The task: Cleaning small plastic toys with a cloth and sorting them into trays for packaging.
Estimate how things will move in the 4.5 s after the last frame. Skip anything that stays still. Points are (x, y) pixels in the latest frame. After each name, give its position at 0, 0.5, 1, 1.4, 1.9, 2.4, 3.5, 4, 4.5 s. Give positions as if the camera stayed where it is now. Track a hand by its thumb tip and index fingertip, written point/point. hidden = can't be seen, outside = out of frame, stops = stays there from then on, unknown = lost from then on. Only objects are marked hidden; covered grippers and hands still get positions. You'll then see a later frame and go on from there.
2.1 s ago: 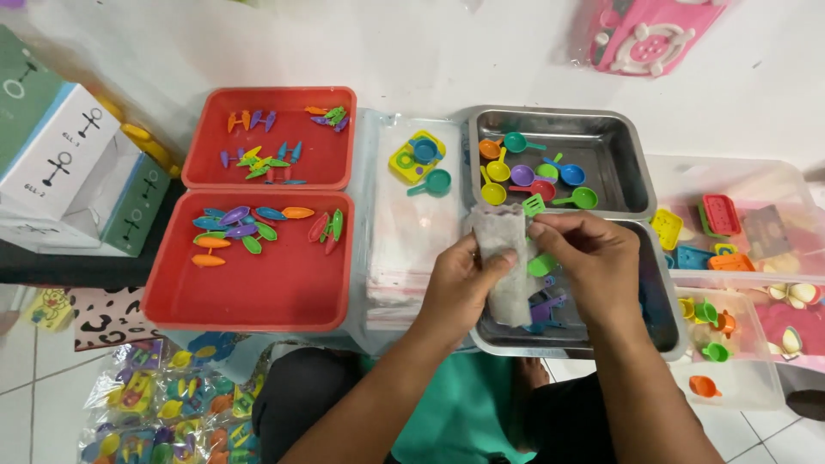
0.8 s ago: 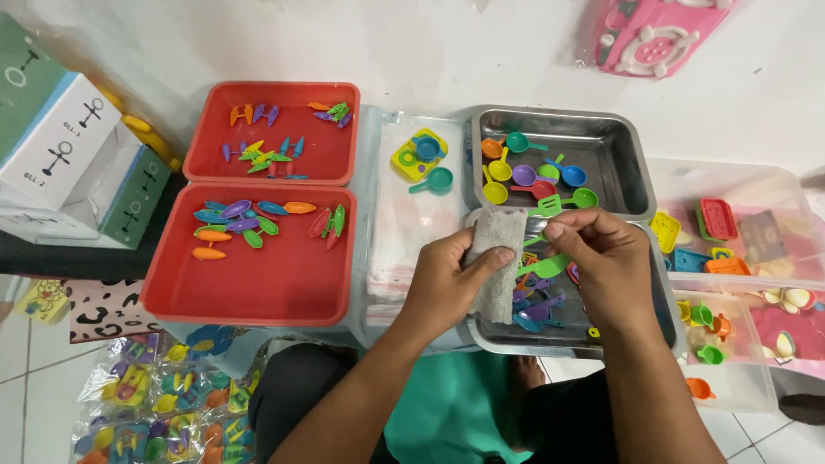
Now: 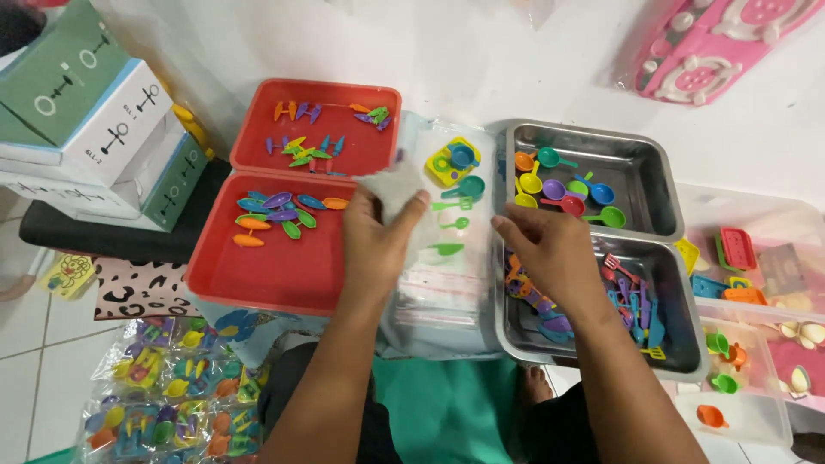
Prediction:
gray and purple cloth: (393, 191) (511, 261) (516, 265) (511, 268) (510, 289) (518, 289) (554, 247) (533, 241) (524, 275)
left hand: (432, 200)/(411, 190) (524, 272)/(485, 189) (518, 253)/(502, 215) (516, 243)/(520, 220) (512, 252)/(524, 257) (526, 280)/(529, 258) (505, 245)/(502, 238) (477, 209)/(483, 224) (521, 246)/(523, 236)
right hand: (499, 227)/(500, 214) (536, 259)/(552, 234) (540, 261)/(541, 212) (550, 236)/(557, 220) (522, 269)/(524, 264) (529, 249)/(538, 246) (615, 226)/(609, 225) (590, 233)/(589, 233) (539, 292)/(547, 227)

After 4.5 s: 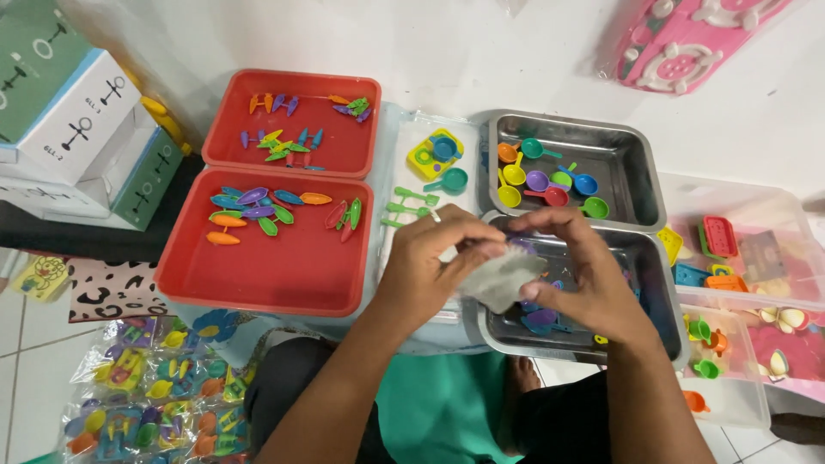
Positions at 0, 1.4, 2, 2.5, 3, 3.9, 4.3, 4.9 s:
gray and purple cloth: (505, 273) (506, 260) (515, 283) (557, 226) (557, 228) (575, 223) (547, 211) (511, 235)
small blue toy piece: (311, 137) (311, 137) (311, 137) (311, 137) (311, 137) (425, 184) (512, 220) hidden
left hand: (499, 245)/(501, 235) (499, 266)/(487, 255) (484, 262)/(477, 248) unknown
right hand: (521, 290)/(529, 224) (562, 285)/(533, 224) (552, 270)/(554, 252) (574, 220)/(561, 208) (585, 214)/(565, 201) (600, 214)/(577, 199) (612, 238)/(545, 211) (520, 252)/(519, 238)

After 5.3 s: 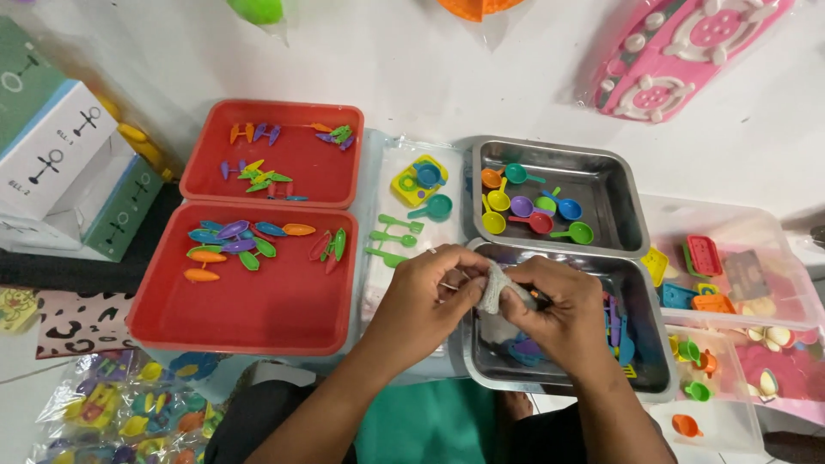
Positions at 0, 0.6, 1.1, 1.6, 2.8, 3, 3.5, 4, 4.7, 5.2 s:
gray and purple cloth: (498, 296) (498, 294) (497, 284) (500, 260) (500, 258) (507, 273) (510, 280) (513, 261) (525, 256) (521, 258)
small blue toy piece: hidden hidden hidden hidden (485, 268) (479, 262) (468, 239) (449, 233) (430, 226) (430, 226)
left hand: (482, 284)/(487, 271) (482, 282)/(486, 257) (485, 284)/(491, 254) (488, 281)/(481, 240) (493, 278)/(493, 255) (491, 278)/(485, 251) (471, 252)/(471, 231) (412, 240)/(415, 232) (304, 260)/(299, 239) (312, 260)/(297, 263)
right hand: (499, 288)/(496, 286) (505, 282)/(492, 274) (504, 267)/(494, 265) (521, 263)/(519, 247) (510, 263)/(496, 250) (508, 265)/(498, 265) (539, 250)/(523, 250) (539, 260)/(532, 244) stops

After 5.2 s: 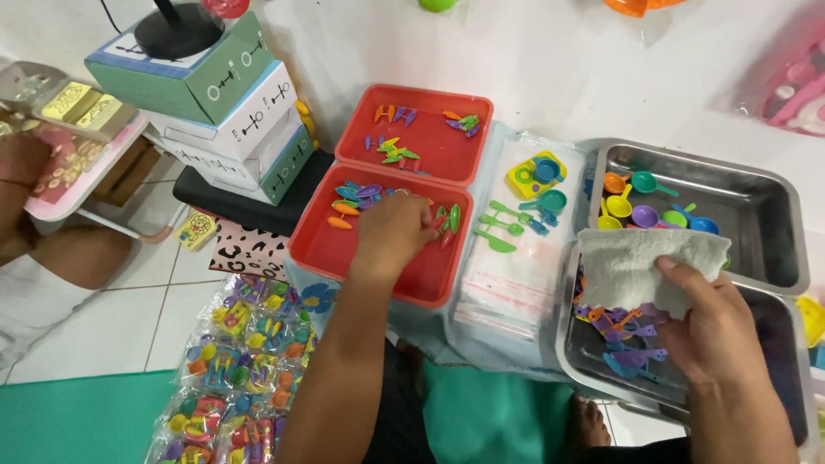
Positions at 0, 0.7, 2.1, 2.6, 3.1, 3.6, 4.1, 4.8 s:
gray and purple cloth: (644, 267) (637, 248) (625, 276) (618, 284) (635, 256) (645, 244) (655, 280) (628, 279)
small red toy piece: (440, 228) (583, 251) hidden (598, 262) (574, 224) (644, 244) (631, 275) (601, 245)
left hand: (433, 231)/(421, 231) (581, 259)/(585, 246) (590, 276)/(621, 253) (584, 272)/(614, 246) (571, 233)/(567, 217) (621, 273)/(618, 231) (586, 258)/(585, 223) (610, 258)/(607, 236)
right hand: (673, 269)/(665, 251) (643, 270)/(624, 246) (604, 272)/(607, 283) (596, 284)/(601, 281) (656, 266)/(645, 259) (669, 259)/(650, 242) (676, 261)/(637, 276) (648, 253)/(619, 270)

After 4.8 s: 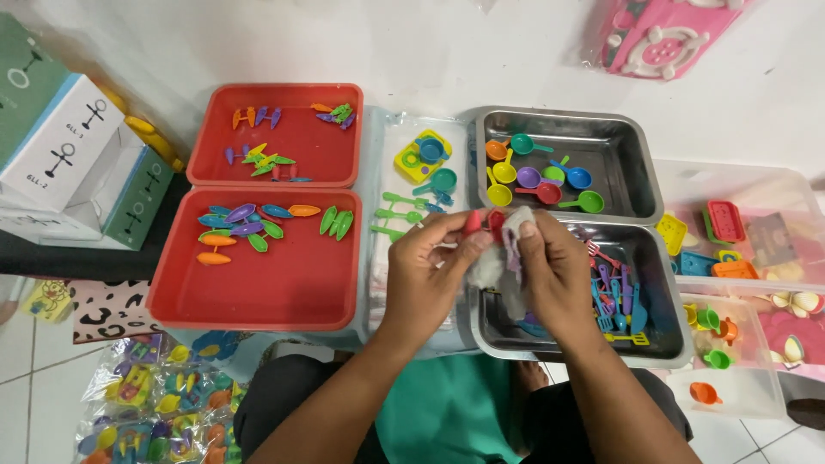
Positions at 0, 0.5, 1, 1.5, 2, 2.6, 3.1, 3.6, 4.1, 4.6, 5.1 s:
gray and purple cloth: (507, 260) (531, 231) (544, 212) (458, 120) (489, 107) (468, 123) stops
green toy utensil set: (398, 215) (398, 215) (398, 215) (398, 215) (398, 215) (391, 226) (384, 237) (366, 215) stops
small red toy piece: (483, 223) (432, 237) stops
clear plastic bag: hidden hidden hidden hidden hidden hidden (411, 263) (408, 262) (415, 250) (409, 243) (353, 247)
left hand: (491, 238)/(485, 214) (429, 245)/(425, 216) (422, 231)/(409, 201) (421, 265)/(423, 265) (417, 265)/(429, 266) (395, 236)/(407, 238) (381, 218)/(392, 206) (386, 246)/(405, 219) (405, 224)/(409, 225) (389, 222)/(393, 215) (337, 194)/(337, 174)
right hand: (525, 223)/(505, 245) (555, 210)/(553, 209) (559, 190)/(556, 180) (465, 122)/(460, 90) (447, 141)/(420, 120) (437, 183)/(426, 174) (428, 243)/(423, 232) (422, 256)/(420, 250) (427, 228)/(419, 221) (437, 212)/(436, 210) (427, 211)/(412, 201)

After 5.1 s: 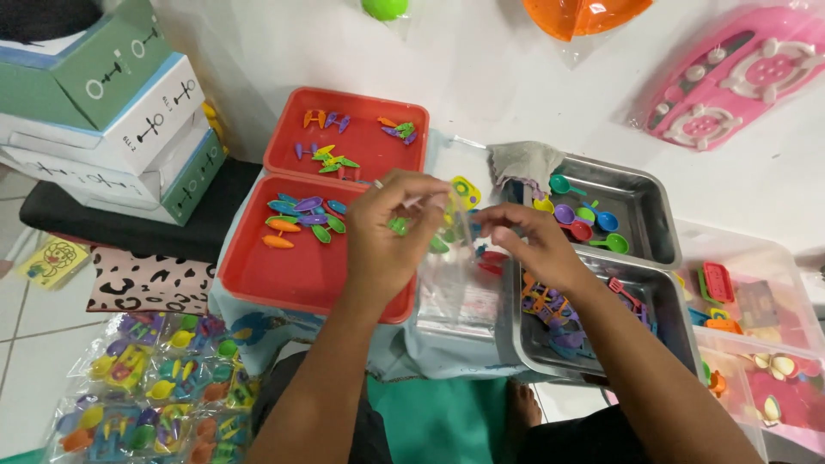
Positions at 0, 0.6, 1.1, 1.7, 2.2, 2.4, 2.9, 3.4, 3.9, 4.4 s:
yellow toy stove: (462, 195) (462, 195) (462, 195) (472, 173) (674, 259) (674, 292) (551, 344) (647, 292) (687, 273) (670, 295)
clear plastic bag: (447, 255) (511, 228) (483, 273) (456, 321) (481, 303) (477, 281) (460, 226) (521, 344) (539, 347) (527, 322)
left hand: (440, 206)/(449, 189) (498, 243)/(485, 218) (466, 262)/(473, 255) (470, 285)/(474, 275) (491, 276)/(505, 266) (484, 263)/(496, 254) (445, 234)/(456, 225) (508, 284)/(514, 281) (528, 306)/(535, 298) (517, 286)/(525, 281)
right hand: (496, 236)/(476, 225) (502, 300)/(496, 283) (477, 197)/(483, 182) (468, 179)/(482, 159) (637, 256)/(638, 215) (628, 286)/(610, 275) (515, 360)/(506, 347) (612, 287)/(597, 281) (626, 256)/(607, 255) (601, 272)/(565, 276)

